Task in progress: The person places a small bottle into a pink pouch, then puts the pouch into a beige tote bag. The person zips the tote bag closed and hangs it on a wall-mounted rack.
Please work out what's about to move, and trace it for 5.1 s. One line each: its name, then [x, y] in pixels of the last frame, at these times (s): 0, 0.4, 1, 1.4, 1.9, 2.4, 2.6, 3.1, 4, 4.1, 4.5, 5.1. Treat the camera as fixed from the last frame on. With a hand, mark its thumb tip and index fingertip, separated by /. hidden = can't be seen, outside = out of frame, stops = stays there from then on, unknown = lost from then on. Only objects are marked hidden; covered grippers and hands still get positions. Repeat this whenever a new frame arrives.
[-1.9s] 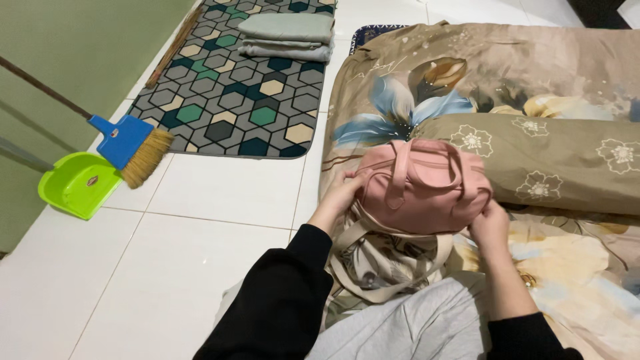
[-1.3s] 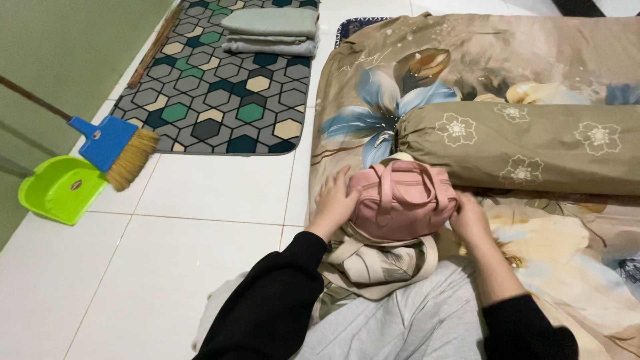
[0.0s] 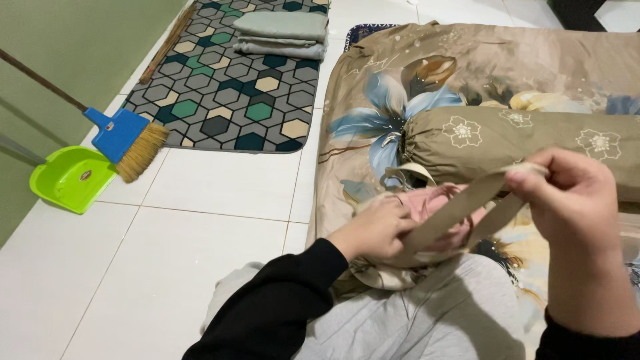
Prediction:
pink pouch: [438, 213] [416, 219] [405, 248] [403, 234] [406, 260] [399, 229] [388, 233] [384, 222] [378, 208] [377, 208] [392, 228] [415, 241]
beige leaf-print tote bag: [400, 266] [363, 252] [347, 255] [342, 244] [394, 291] [391, 276] [389, 275] [396, 247] [378, 239] [379, 242] [396, 256] [403, 260]
left hand: [403, 247]/[416, 229] [451, 287]/[453, 221] [407, 285]/[412, 267] [398, 256]/[404, 226] [409, 176]/[403, 174] [396, 132]/[384, 134] [398, 129]/[387, 121] [401, 191]/[384, 154] [334, 235]/[338, 216] [332, 234]/[335, 212] [394, 301]/[404, 295] [456, 200]/[452, 192]
right hand: [513, 178]/[514, 183] outside/[541, 340] [379, 180]/[383, 144] [377, 180]/[375, 178] [407, 169]/[394, 150] [407, 175]/[394, 148] [435, 92]/[434, 73] outside [423, 172]/[415, 181] [431, 181]/[419, 193] [461, 201]/[462, 215] [472, 206]/[470, 187]

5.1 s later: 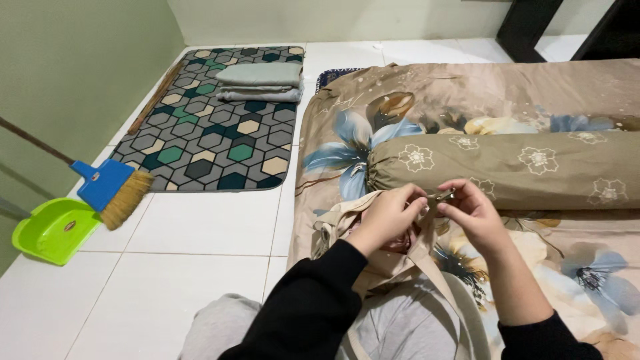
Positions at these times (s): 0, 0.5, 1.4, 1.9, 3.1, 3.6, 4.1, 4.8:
pink pouch: [396, 243] [379, 225] hidden hidden hidden hidden hidden hidden
beige leaf-print tote bag: [388, 262] [397, 261] [391, 240] [380, 245] [361, 251] [361, 252] [360, 253] [371, 249]
left hand: [425, 202]/[422, 196] [440, 195]/[439, 195] [328, 210]/[319, 210] [324, 216]/[324, 221] [336, 218]/[336, 220] [329, 213]/[323, 215] [347, 227]/[340, 207] [322, 203]/[315, 206]
right hand: [442, 207]/[439, 191] [448, 200]/[441, 179] [513, 188]/[520, 184] [483, 193]/[490, 186] [347, 231]/[337, 211] [346, 214]/[350, 202] [359, 212]/[365, 205] [377, 219]/[377, 212]

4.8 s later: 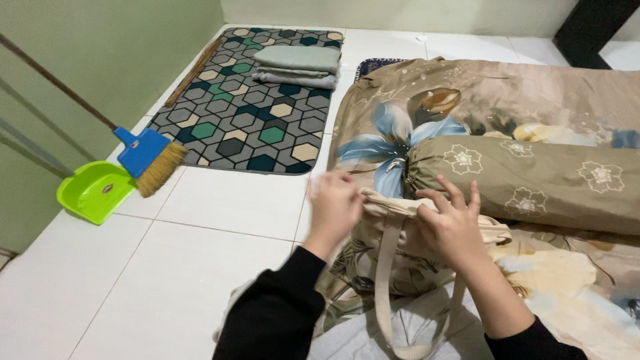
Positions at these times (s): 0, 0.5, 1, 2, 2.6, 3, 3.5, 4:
beige leaf-print tote bag: [410, 252] [417, 258] [414, 246] [415, 244] [417, 245] [406, 260] [397, 251] [410, 248]
left hand: [366, 197]/[358, 199] [374, 243]/[353, 249] [411, 269]/[422, 270] [510, 74]/[468, 24] [410, 203]/[417, 159] [390, 217]/[389, 219] [376, 170]/[373, 178] [417, 95]/[429, 84]
right hand: [419, 222]/[420, 215] [445, 200]/[460, 199] [451, 197]/[440, 176] [466, 123]/[462, 66] [522, 107]/[512, 72] [467, 200]/[466, 192] [443, 195]/[434, 188] [488, 110]/[483, 109]

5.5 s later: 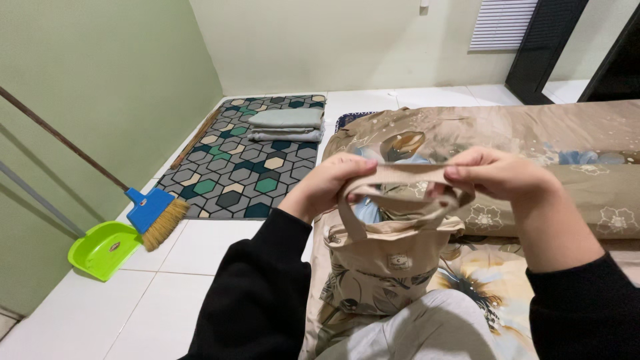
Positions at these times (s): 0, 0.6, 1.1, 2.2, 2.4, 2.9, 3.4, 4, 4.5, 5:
beige leaf-print tote bag: [386, 270] [388, 279] [377, 268] [354, 237] [338, 230] [269, 196] [234, 183] [172, 164] [56, 137] outside
left hand: [370, 163]/[375, 181] [394, 141]/[407, 133] [387, 138]/[382, 116] [302, 147]/[306, 153] [274, 135]/[278, 140] [181, 107]/[193, 117] [163, 120]/[170, 129] [107, 112]/[106, 113] outside outside
right hand: [453, 175]/[440, 190] [457, 157]/[438, 153] [416, 131]/[410, 101] [400, 103]/[407, 117] [369, 88]/[368, 93] [268, 61]/[271, 70] [220, 68]/[230, 83] [148, 86]/[151, 84] [4, 39]/outside outside

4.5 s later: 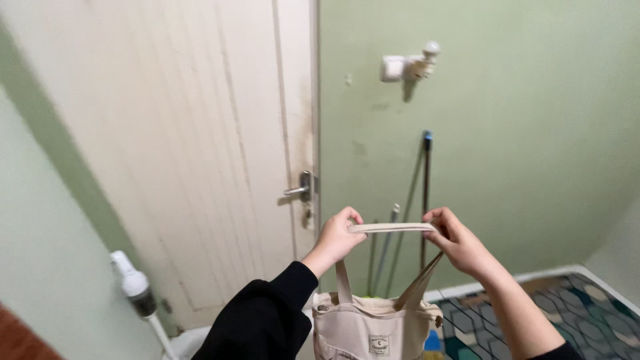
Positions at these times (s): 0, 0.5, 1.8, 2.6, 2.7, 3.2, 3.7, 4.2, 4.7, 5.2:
beige leaf-print tote bag: [372, 338] [241, 206] [190, 101] [223, 57] [230, 60] [242, 75] [231, 67] [230, 70] [220, 95] [195, 80]
left hand: [363, 234]/[358, 224] [209, 75]/[201, 75] outside outside outside outside outside outside outside [158, 51]/[122, 16]
right hand: [426, 231]/[425, 222] [280, 78]/[277, 70] outside outside outside outside outside outside outside [210, 62]/[220, 30]

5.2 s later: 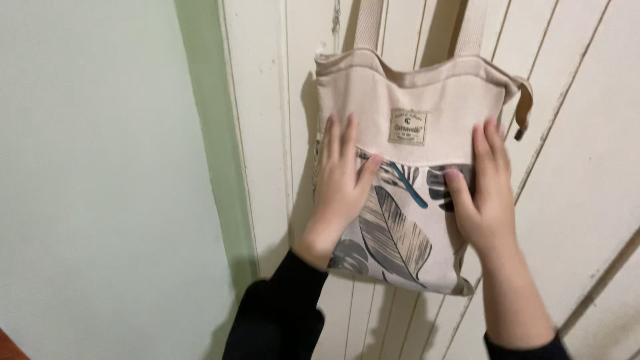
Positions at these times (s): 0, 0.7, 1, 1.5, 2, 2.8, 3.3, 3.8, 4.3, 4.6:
beige leaf-print tote bag: [405, 175] [419, 188] [426, 183] [394, 174] [394, 174] hidden hidden hidden hidden hidden
left hand: [379, 155]/[347, 114] [312, 283]/[317, 281] [316, 283]/[320, 287] outside/[416, 334] outside outside unknown
right hand: [451, 172]/[479, 127] [492, 325]/[491, 316] [502, 318]/[504, 312] outside/[436, 353] outside outside unknown

